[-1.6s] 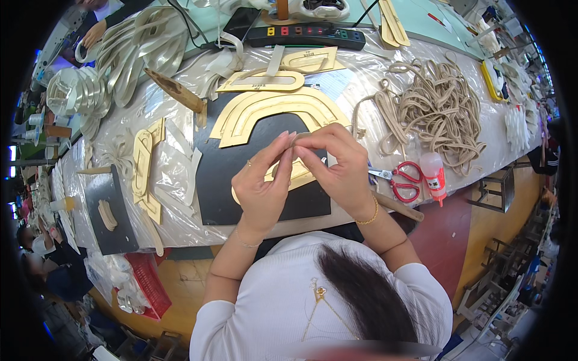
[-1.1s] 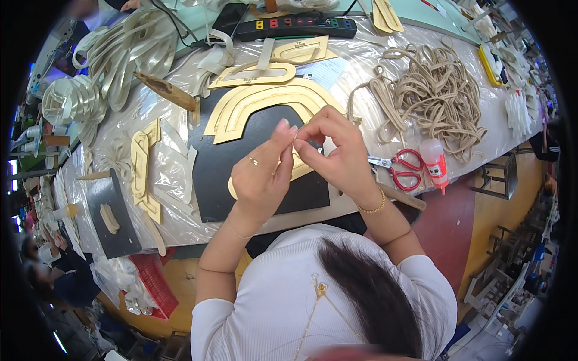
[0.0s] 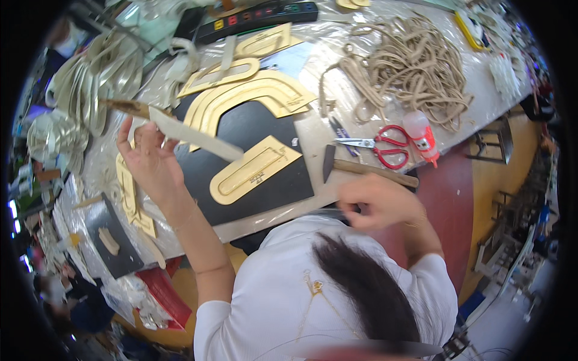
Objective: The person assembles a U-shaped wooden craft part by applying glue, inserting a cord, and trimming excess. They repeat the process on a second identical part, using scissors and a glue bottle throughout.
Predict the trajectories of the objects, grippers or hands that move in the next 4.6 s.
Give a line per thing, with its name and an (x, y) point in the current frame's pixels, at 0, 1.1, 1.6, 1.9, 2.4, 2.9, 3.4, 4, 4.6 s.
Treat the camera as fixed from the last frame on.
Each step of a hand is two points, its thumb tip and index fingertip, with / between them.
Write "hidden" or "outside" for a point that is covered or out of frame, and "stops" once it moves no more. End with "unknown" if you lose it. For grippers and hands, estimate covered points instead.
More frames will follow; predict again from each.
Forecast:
yellow slotted U-shaped template: (253, 171) (253, 171) (253, 171) (234, 176) (246, 174) (258, 171) (258, 172) (263, 171) (270, 169)
grey round-ended fabric strip: (195, 136) (289, 150) (274, 174) (254, 175) (253, 174) (257, 174) (255, 173) (251, 171) (264, 165)
left hand: (150, 126)/(130, 117) (270, 156)/(244, 111) (232, 200)/(224, 190) (242, 210)/(232, 201) (251, 208)/(235, 189) (252, 209)/(236, 188) (246, 210)/(232, 189) (245, 210)/(223, 186) (280, 197)/(257, 167)
right hand: (351, 218)/(356, 210) (263, 176)/(258, 158) (263, 177)/(263, 165) (246, 176)/(248, 167) (247, 175)/(248, 169) (253, 176)/(253, 166) (276, 158)/(274, 144) (283, 155)/(277, 129) (277, 144)/(266, 122)

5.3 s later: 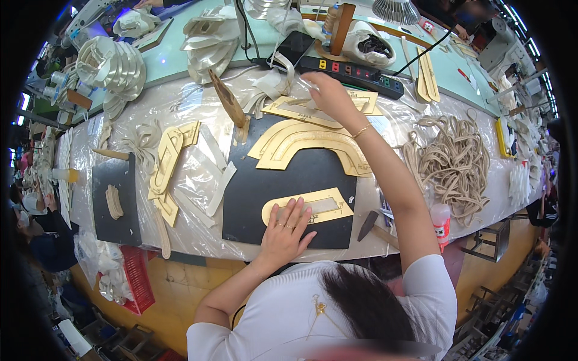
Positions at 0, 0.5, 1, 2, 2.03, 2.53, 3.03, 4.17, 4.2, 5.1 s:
yellow slotted U-shaped template: (308, 208) (310, 205) (307, 201) (307, 201) (307, 201) (307, 201) (290, 207) (295, 210) stops
grey round-ended fabric strip: (313, 207) (315, 205) (307, 219) hidden hidden hidden (307, 208) (302, 209) stops
grey fabric strip: (307, 84) (313, 49) (335, 199) (329, 201) (329, 201) (331, 219) (301, 99) stops
glue bottle with red label: (440, 224) (440, 224) (440, 224) (465, 205) (460, 204) (436, 212) hidden hidden hidden hidden
short beige cord: hidden hidden hidden hidden hidden hidden hidden (419, 129) (419, 129) (402, 116)
left hand: (313, 235)/(308, 209) (312, 233)/(308, 212) (315, 225)/(289, 177) (333, 204)/(331, 197) (331, 203)/(329, 196) (339, 207)/(338, 196) (285, 208)/(279, 190) (278, 221)/(269, 203) (278, 221)/(269, 203) (279, 221)/(272, 207)
right hand: (306, 91)/(301, 82) (333, 33)/(325, 29) (330, 182)/(314, 178) (450, 210)/(461, 195) (445, 212)/(459, 195) (420, 210)/(438, 193) (405, 113)/(406, 107) (413, 93)/(410, 93) (413, 95)/(410, 94) (399, 94)/(400, 94)

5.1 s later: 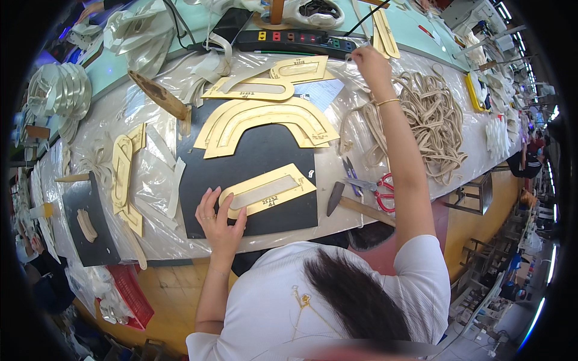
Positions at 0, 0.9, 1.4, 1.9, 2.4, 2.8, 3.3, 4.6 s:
short beige cord: (359, 77) (291, 178) (273, 193) (272, 194) (271, 193) (262, 194) (261, 194) (274, 188)
left hand: (241, 209)/(230, 196) (245, 214)/(223, 199) (251, 224)/(235, 211) (268, 229)/(244, 201) (266, 227)/(243, 200) (259, 226)/(242, 200) (256, 222)/(239, 199) (273, 217)/(261, 191)
right hand: (353, 54)/(354, 55) (281, 182)/(274, 174) (251, 203)/(247, 196) (252, 202)/(248, 196) (252, 203)/(251, 196) (263, 197)/(262, 192) (263, 198)/(262, 193) (298, 184)/(296, 179)

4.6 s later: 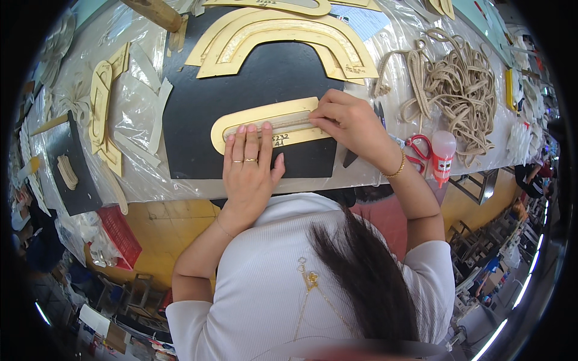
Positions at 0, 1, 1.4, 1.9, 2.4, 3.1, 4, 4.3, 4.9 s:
yellow slotted U-shaped template: (271, 125) (277, 126) (270, 153) (262, 167) (266, 169) (261, 169) (254, 124) (251, 129) (262, 129)
red-handled scissors: (414, 152) (402, 147) (399, 144) (375, 153) (349, 139) (352, 144) (401, 148) stops
short beige cord: (284, 122) (302, 116) (284, 133) (273, 155) (276, 154) (260, 170) (255, 124) (253, 130) (264, 130)
long beige cord: (385, 63) (385, 63) (385, 63) (385, 63) (385, 63) (385, 63) (385, 63) (385, 63) (458, 2)
left hand: (277, 157)/(267, 124) (291, 124)/(282, 93) (298, 142)/(290, 124) (296, 160)/(292, 137) (304, 160)/(296, 135) (295, 163)/(292, 135) (219, 116)/(220, 115) (221, 128)/(213, 142) (226, 141)/(208, 126)
right hand: (316, 122)/(314, 115) (411, 155)/(413, 140) (412, 164)/(417, 145) (371, 189)/(383, 146) (346, 172)/(370, 126) (344, 172)/(365, 142) (433, 132)/(437, 120) (442, 88)/(441, 82) (471, 14)/(471, 13)

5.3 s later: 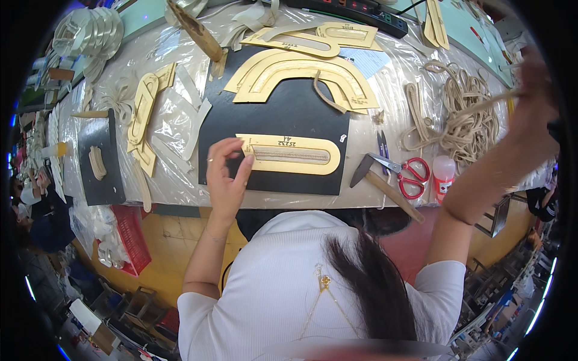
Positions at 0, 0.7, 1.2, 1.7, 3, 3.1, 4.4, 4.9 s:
long beige cord: (488, 102) (350, 113) (350, 109) (335, 183) (353, 170) (353, 170) (267, 162) (260, 174)
fabric strip lined with beige cord: (416, 112) (416, 112) (416, 133) (329, 86) (352, 33) stops
left hand: (256, 158)/(244, 140) (239, 120)/(222, 94) (225, 112)/(194, 73) (278, 221)/(287, 191) (298, 227)/(306, 204) (298, 227)/(306, 207) (243, 165)/(244, 156) (240, 171)/(241, 169)
right hand: (469, 40)/(476, 39) (421, 127)/(428, 123) (418, 142)/(418, 139) (348, 105)/(345, 94) (365, 74)/(368, 62) (374, 104)/(375, 90) (281, 161)/(281, 163) (266, 184)/(260, 168)

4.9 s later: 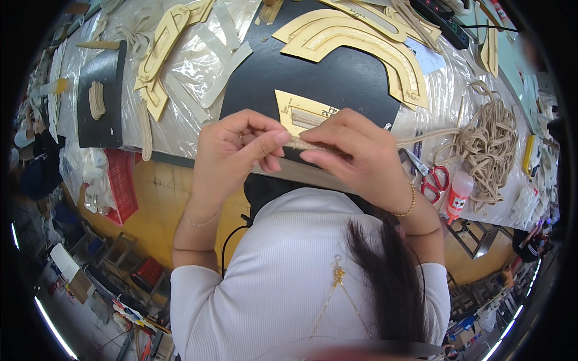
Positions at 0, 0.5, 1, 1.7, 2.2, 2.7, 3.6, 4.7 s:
yellow slotted U-shaped template: (312, 116) (326, 123) (327, 122) (325, 123) (324, 125) (320, 127) (315, 128) (315, 121)
short beige cord: (308, 117) (314, 118) (312, 117) (311, 118) (321, 122) (319, 126) (318, 127) (313, 121)
long beige cord: (303, 143) (328, 138) (320, 131) (315, 131) (326, 131) (336, 135) (356, 143) (359, 139)
left hand: (281, 136)/(281, 132) (283, 141)/(285, 127) (293, 150)/(298, 124) (290, 150)/(299, 123) (308, 155)/(317, 126) (316, 157)/(328, 133) (336, 163)/(351, 141) (341, 164)/(355, 143)
right hand: (308, 157)/(308, 138) (320, 140)/(323, 132) (316, 135)/(319, 127) (322, 140)/(317, 132) (338, 145)/(331, 135) (354, 153)/(345, 139) (366, 153)/(366, 144) (370, 138)/(373, 134)

